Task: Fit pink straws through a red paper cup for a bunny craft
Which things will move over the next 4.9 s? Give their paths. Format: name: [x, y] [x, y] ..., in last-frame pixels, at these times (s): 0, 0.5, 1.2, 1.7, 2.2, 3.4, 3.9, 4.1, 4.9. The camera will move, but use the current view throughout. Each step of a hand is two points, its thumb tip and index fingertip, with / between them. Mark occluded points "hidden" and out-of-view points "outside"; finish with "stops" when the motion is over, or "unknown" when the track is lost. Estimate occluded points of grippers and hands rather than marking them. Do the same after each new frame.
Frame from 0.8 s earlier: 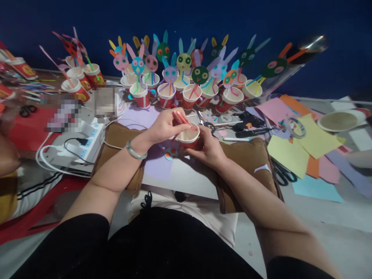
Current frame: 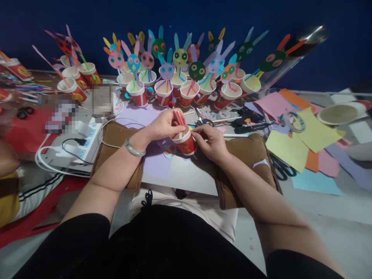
red paper cup: [184, 142] [185, 143] [186, 138] [183, 140] [186, 136] [190, 134] stops
bunch of pink straws: [179, 119] [180, 116] [182, 115] [181, 113] [184, 112] [184, 111] [185, 112] [187, 114] [182, 116]
left hand: [188, 130]/[184, 124] [188, 126]/[184, 121] [192, 120]/[186, 120] [192, 120]/[188, 117] [193, 122]/[188, 120] [192, 121]/[188, 120] [194, 121]/[191, 123] [196, 122]/[192, 122] [193, 127]/[186, 125]
right hand: [191, 133]/[190, 134] [191, 133]/[189, 134] [183, 148]/[191, 122] [187, 150]/[192, 116] [184, 147]/[186, 127] [187, 146]/[200, 113] [186, 145]/[197, 117] [189, 146]/[201, 112] [186, 146]/[196, 115]

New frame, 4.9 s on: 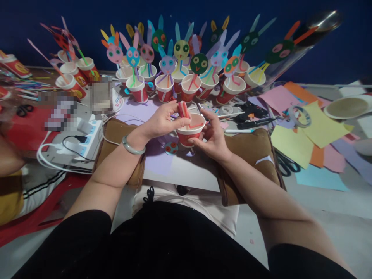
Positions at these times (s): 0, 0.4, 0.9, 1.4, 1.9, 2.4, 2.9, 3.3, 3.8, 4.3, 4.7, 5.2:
red paper cup: [190, 130] [191, 130] [190, 131] [190, 131] [203, 122] [199, 123] [195, 127] [194, 127] [189, 131] [188, 131] [191, 129] [192, 130]
bunch of pink straws: [184, 112] [186, 110] [184, 112] [185, 112] [210, 100] [200, 105] [188, 111] stops
left hand: [195, 123]/[187, 120] [193, 123]/[189, 118] [195, 121]/[188, 120] [196, 124]/[189, 120] [187, 122]/[190, 94] [189, 121]/[191, 99] [197, 121]/[189, 117] [198, 120]/[187, 118] [191, 113]/[188, 106] [192, 110]/[185, 110] [197, 121]/[187, 108] [195, 117]/[186, 109]
right hand: [188, 142]/[198, 110] [188, 143]/[197, 111] [187, 146]/[194, 112] [186, 147]/[196, 113] [197, 138]/[214, 103] [194, 139]/[209, 108] [187, 142]/[202, 112] [187, 142]/[201, 112] [185, 147]/[195, 115] [184, 147]/[194, 116] [185, 145]/[196, 115] [185, 146]/[198, 116]

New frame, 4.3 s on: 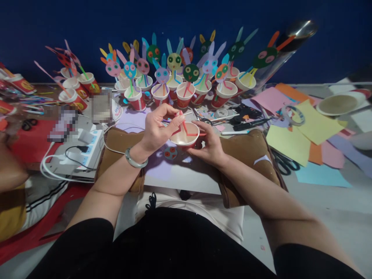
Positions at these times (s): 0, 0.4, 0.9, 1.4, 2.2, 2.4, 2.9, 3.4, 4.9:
red paper cup: [185, 136] [188, 134] [188, 134] [189, 133] [200, 123] [199, 123] [198, 124] [200, 123] [174, 96]
bunch of pink straws: [181, 120] [182, 118] [181, 118] [182, 118] [203, 98] [201, 100] [204, 100] [206, 99] [177, 65]
left hand: [186, 116]/[180, 116] [192, 126]/[182, 114] [190, 122]/[181, 115] [189, 119]/[179, 114] [184, 112]/[182, 110] [186, 114]/[182, 114] [182, 111]/[182, 110] [186, 116]/[179, 115] [170, 103]/[174, 101]
right hand: [182, 151]/[189, 122] [182, 149]/[192, 120] [183, 151]/[193, 121] [184, 148]/[193, 120] [198, 131]/[205, 111] [197, 132]/[204, 113] [197, 134]/[204, 114] [198, 132]/[205, 112] [193, 128]/[195, 130]

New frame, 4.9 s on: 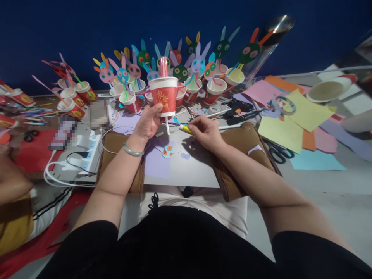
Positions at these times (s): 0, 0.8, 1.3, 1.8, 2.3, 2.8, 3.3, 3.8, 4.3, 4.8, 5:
red paper cup: [164, 97] [161, 95] [165, 99] [180, 116] [186, 121] [188, 125] [179, 141] [176, 150] [177, 151] [172, 128] [167, 121]
bunch of pink straws: [164, 68] [157, 68] [161, 72] [181, 90] [191, 99] [193, 104] [181, 118] [177, 125] [177, 125] [161, 108] [161, 107]
small black thread snips: hidden hidden hidden [222, 100] [223, 100] [214, 121] [202, 136] [200, 141] [199, 143] [210, 115] [201, 123]
left hand: [161, 104]/[166, 102] [157, 102]/[165, 100] [163, 106]/[167, 96] [179, 132]/[179, 114] [185, 138]/[187, 108] [184, 142]/[190, 107] [181, 124]/[183, 124] [184, 131]/[183, 139] [186, 138]/[181, 142] [171, 117]/[166, 121] [165, 115]/[164, 115]
right hand: [186, 125]/[189, 127] [202, 128]/[204, 124] [202, 128]/[202, 125] [206, 110]/[202, 102] [209, 110]/[209, 108] [198, 121]/[199, 123] [187, 136]/[189, 138] [183, 143]/[185, 143] [182, 144]/[184, 144] [199, 119]/[196, 124] [191, 125]/[192, 132]

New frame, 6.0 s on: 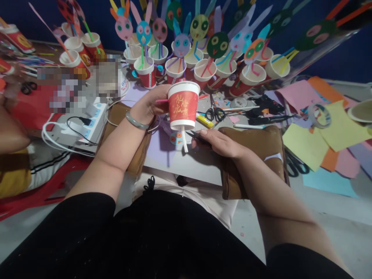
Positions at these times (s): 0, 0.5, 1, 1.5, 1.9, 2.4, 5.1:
red paper cup: [183, 106] [186, 109] [187, 108] [189, 108] [190, 106] [190, 102] [188, 111]
bunch of pink straws: [181, 80] [185, 84] [186, 84] [187, 83] hidden hidden [188, 82]
left hand: [188, 96]/[184, 96] [188, 104]/[183, 100] unknown
right hand: [200, 129]/[193, 149] [196, 132]/[191, 148] [197, 128]/[195, 142] [198, 129]/[192, 145] [200, 130]/[194, 143] [203, 127]/[197, 140] [195, 131]/[195, 144]

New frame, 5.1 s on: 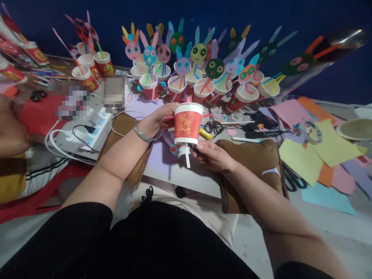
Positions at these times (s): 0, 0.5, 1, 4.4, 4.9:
red paper cup: [188, 124] [187, 124] [187, 112] hidden hidden
small black thread snips: [193, 149] [192, 148] [200, 144] [240, 118] [232, 119]
left hand: [189, 116]/[187, 117] [187, 114]/[187, 114] [186, 104]/[187, 105] unknown
right hand: [195, 144]/[194, 156] [194, 144]/[195, 157] [204, 141]/[199, 154] [222, 118]/[220, 119] [216, 119]/[214, 118]

